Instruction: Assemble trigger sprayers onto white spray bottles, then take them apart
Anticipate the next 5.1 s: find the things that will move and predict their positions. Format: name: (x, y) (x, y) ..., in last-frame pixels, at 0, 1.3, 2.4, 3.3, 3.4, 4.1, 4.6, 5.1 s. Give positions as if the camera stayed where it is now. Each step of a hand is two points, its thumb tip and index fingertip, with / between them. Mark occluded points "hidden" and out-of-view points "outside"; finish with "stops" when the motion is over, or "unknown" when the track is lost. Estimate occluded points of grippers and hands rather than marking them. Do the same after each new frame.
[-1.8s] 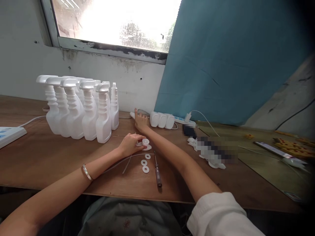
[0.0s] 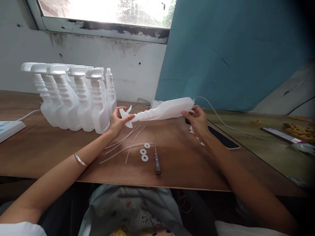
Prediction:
white spray bottle: (166, 110) (160, 118) (169, 128) (159, 122) (157, 121) (160, 112) (137, 103) (116, 107)
white trigger sprayer head: (126, 117) (124, 122) (136, 135) (131, 118) (130, 116) (155, 90) (145, 70) (116, 75)
left hand: (134, 116)/(127, 110) (131, 118)/(128, 119) (142, 135)/(137, 128) (139, 122)/(132, 117) (139, 119)/(131, 117) (140, 127)/(132, 129) (141, 142)/(141, 134) (141, 142)/(140, 135)
right hand: (182, 113)/(186, 110) (175, 118)/(179, 118) unknown

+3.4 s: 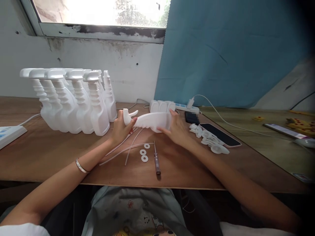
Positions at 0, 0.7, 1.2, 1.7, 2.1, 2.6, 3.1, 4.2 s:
white spray bottle: (154, 121) (157, 111) (135, 103) (114, 108) (115, 108) stops
white spray bottle: (154, 106) (154, 106) (154, 106) (154, 106) (154, 106) (133, 106) (141, 114) (157, 122)
white trigger sprayer head: (127, 117) (152, 90) (141, 70) (113, 77) stops
left hand: (137, 119)/(129, 117) (138, 128)/(131, 129) (141, 142)/(140, 134) (141, 142)/(140, 135) (140, 142)/(140, 135) (140, 141)/(139, 135) (135, 137)/(138, 134) (144, 150)/(144, 148)
right hand: (158, 127)/(167, 111) (149, 100)/(154, 95) (133, 78)/(139, 78) (108, 84)/(114, 85) (110, 86)/(117, 82) (131, 110)/(131, 101) (139, 125)/(142, 116) (186, 125)/(188, 119)

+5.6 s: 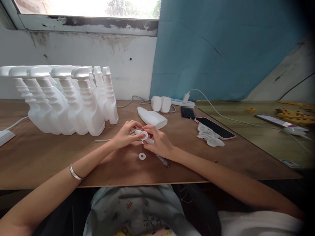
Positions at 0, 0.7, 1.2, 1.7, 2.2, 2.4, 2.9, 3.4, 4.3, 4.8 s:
white trigger sprayer head: (146, 137) (146, 136) (145, 133) (146, 133) (145, 133) (145, 132) (141, 123) (137, 121) (131, 116) (130, 119)
thin translucent dip tube: hidden hidden hidden hidden hidden hidden hidden hidden (133, 133) (159, 82)
left hand: (145, 134)/(143, 130) (143, 138)/(145, 134) (142, 138)/(147, 134) (144, 138)/(147, 134) (143, 137)/(145, 132) (143, 137)/(144, 132) (137, 129)/(137, 125) (134, 126)/(134, 121) (131, 121)/(127, 113) (132, 123)/(129, 117)
right hand: (146, 141)/(143, 130) (144, 145)/(144, 133) (146, 138)/(145, 132) (147, 138)/(145, 132) (146, 137)/(144, 128) (147, 137)/(144, 127) (147, 134)/(149, 121) (157, 141)/(148, 134) (147, 132)/(146, 134) (160, 116)/(160, 117)

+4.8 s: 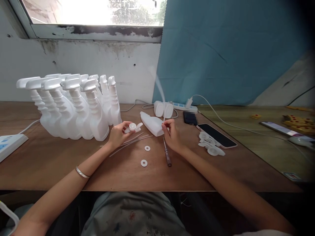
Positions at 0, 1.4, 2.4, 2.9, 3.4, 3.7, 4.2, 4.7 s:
white spray bottle: (153, 125) (153, 125) (153, 123) (167, 114) (180, 111) (187, 110) (158, 121) (153, 120)
white trigger sprayer head: (133, 127) (143, 141) (134, 129) (119, 127) (118, 127) (119, 127) (124, 131) (121, 132)
thin translucent dip tube: (162, 94) (172, 116) (150, 101) (139, 106) (142, 104) (139, 107) hidden hidden
left hand: (135, 131)/(132, 125) (145, 144)/(145, 138) (137, 131)/(131, 124) (119, 120)/(118, 121) (117, 121)/(118, 122) (117, 121)/(118, 123) (131, 126)/(131, 126) (125, 123)/(125, 124)
right hand: (162, 126)/(162, 127) (144, 136)/(145, 138) (152, 131)/(158, 117) (181, 111)/(182, 111) unknown

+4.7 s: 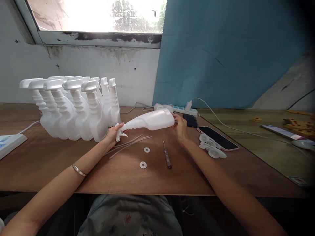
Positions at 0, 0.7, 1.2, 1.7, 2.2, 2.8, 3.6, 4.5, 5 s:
white spray bottle: (153, 121) (154, 118) (154, 121) (152, 117) (155, 119) (156, 117) (155, 123) (162, 134) (160, 130)
white trigger sprayer head: (120, 132) (122, 134) (122, 133) (121, 133) (122, 132) (122, 132) (122, 123) (168, 97) (162, 97)
left hand: (125, 124)/(125, 125) (128, 125)/(128, 128) (129, 126)/(126, 127) (127, 125)/(126, 127) (129, 125)/(127, 124) (129, 125)/(127, 124) (130, 123)/(125, 118) (172, 88)/(172, 89) (154, 81)/(160, 76)
right hand: (175, 117)/(169, 114) (167, 119)/(169, 111) (172, 114)/(173, 119) (167, 119)/(170, 111) unknown

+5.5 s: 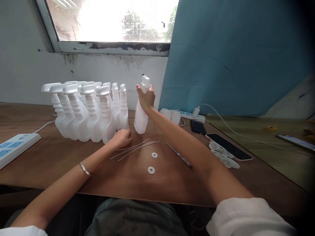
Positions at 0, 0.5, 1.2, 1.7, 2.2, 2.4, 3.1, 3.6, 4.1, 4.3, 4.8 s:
white spray bottle: (141, 115) (132, 119) stops
white trigger sprayer head: (145, 82) (132, 89) stops
white trigger sprayer head: hidden hidden (211, 145) (212, 145) (199, 146) (190, 146) (143, 151) stops
white ring washer: (155, 155) (155, 155) (155, 155) (154, 156) (150, 156) (151, 152) (149, 146) (149, 148) hidden hidden hidden
left hand: (129, 138)/(129, 138) (132, 138)/(130, 136) (135, 139)/(134, 139) (154, 157)/(154, 157) (152, 157)/(151, 156) (154, 154)/(152, 154) (149, 144)/(148, 145) (150, 147)/(149, 146) (149, 152)/(144, 150) (148, 150)/(143, 150) (149, 153)/(148, 147)
right hand: (137, 85)/(142, 86) (126, 93)/(135, 90) (162, 125)/(162, 119) (213, 154)/(211, 148) (210, 158)/(198, 151) (200, 152)/(192, 147) (148, 151)/(148, 144) (148, 152)/(150, 147) (147, 151)/(148, 151) (147, 151)/(148, 152) (146, 154)/(150, 143)

